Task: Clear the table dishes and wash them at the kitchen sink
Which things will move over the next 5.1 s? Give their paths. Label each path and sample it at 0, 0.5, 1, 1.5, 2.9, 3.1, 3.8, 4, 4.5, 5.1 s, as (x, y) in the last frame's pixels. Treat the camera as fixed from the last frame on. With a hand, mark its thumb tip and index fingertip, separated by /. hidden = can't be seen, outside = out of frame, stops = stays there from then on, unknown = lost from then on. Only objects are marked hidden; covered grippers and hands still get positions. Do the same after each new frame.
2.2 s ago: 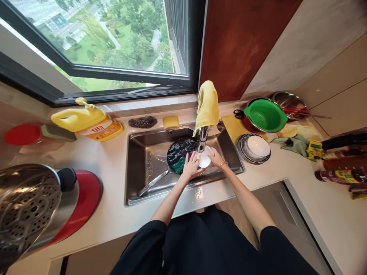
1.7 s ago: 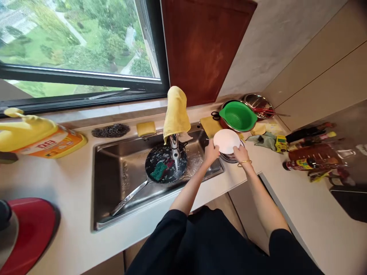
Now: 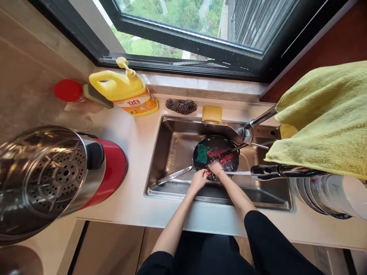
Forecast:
bunch of red chopsticks: (219, 156) (214, 156) (215, 158) (229, 156) (224, 170) (221, 165) (152, 87) (149, 85) (141, 82) (185, 141)
left hand: (205, 173)/(208, 171) (202, 169)/(205, 166) (200, 161)/(202, 157) (208, 156)/(211, 153) (223, 164)/(228, 164) (209, 157)/(210, 161) (120, 83)/(121, 66) (121, 69)/(125, 59) (125, 74)/(123, 59) (182, 146)/(185, 161)
right hand: (211, 167)/(210, 167) (210, 156)/(208, 151) (213, 156)/(212, 156) (225, 155)/(223, 153) (226, 159)/(223, 164) (226, 157)/(224, 162) (143, 76)/(139, 77) unknown

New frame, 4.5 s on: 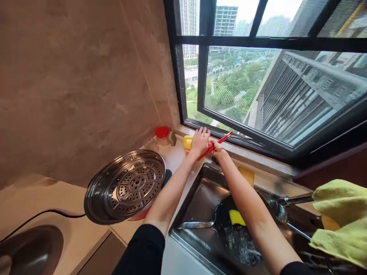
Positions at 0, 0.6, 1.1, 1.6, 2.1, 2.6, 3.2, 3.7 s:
bunch of red chopsticks: (214, 146) (231, 192) (242, 219) (235, 221) (249, 222) (251, 228) (254, 228) (243, 233)
left hand: (209, 141)/(210, 133) (226, 196)/(224, 212) (235, 230)/(234, 240) (224, 220)/(219, 233) (243, 217)/(241, 209) (247, 219)/(246, 212) (245, 242)/(244, 229) (236, 240)/(226, 253)
right hand: (208, 137)/(210, 139) (237, 171)/(235, 183) (251, 199)/(249, 208) (259, 207)/(254, 213) (247, 215)/(243, 208) (251, 221)/(244, 211) (254, 218)/(247, 213) (262, 214)/(258, 227)

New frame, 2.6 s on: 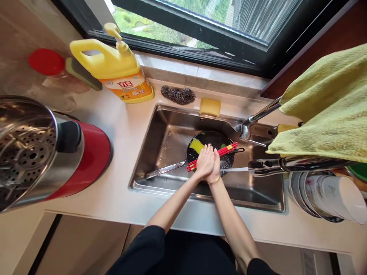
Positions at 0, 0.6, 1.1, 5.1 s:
bunch of red chopsticks: (213, 156) (216, 155) (205, 163) (220, 168)
left hand: (210, 150)/(211, 144) (208, 169)/(207, 159) (197, 171)/(188, 184) (207, 164)/(206, 174)
right hand: (212, 150)/(205, 144) (216, 147)/(209, 145) (224, 141)/(220, 153) (233, 158)/(225, 162)

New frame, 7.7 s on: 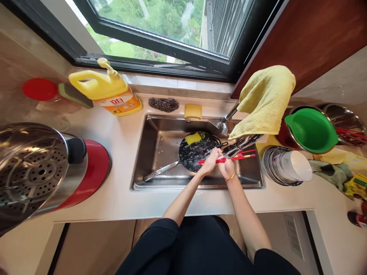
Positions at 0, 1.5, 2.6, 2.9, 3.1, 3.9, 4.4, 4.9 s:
bunch of red chopsticks: (226, 158) (203, 163) (200, 162) (198, 165) (196, 157) (187, 161) (206, 151) (204, 157)
left hand: (215, 153)/(217, 149) (199, 171)/(198, 175) (193, 166)/(196, 173) (192, 167)/(196, 173) (185, 165)/(188, 171) (180, 169)/(179, 172) (199, 144)/(208, 144) (202, 152)/(206, 148)
right hand: (224, 150)/(220, 147) (217, 144)/(214, 150) (193, 170)/(189, 165) (198, 166)/(195, 163) (205, 157)/(204, 155) (192, 163)/(189, 161) (204, 153)/(203, 150) (198, 152)/(198, 156)

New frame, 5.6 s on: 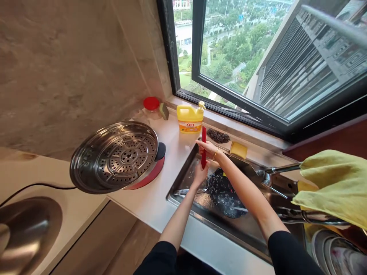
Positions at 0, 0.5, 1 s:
bunch of red chopsticks: (204, 148) (201, 162) (198, 157)
left hand: (209, 162)/(208, 163) (204, 174)/(202, 180) (201, 171)/(200, 177)
right hand: (196, 138)/(202, 145) (200, 101)/(200, 107) (212, 105)/(207, 114)

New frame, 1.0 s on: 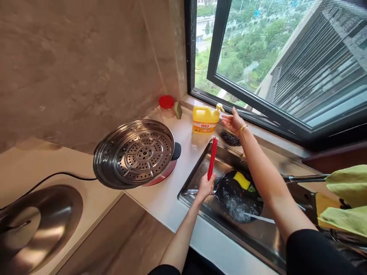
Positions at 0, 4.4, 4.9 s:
bunch of red chopsticks: (212, 160) (249, 216) (248, 207)
left hand: (216, 174)/(213, 180) (247, 222)/(237, 217) (245, 217)/(239, 221)

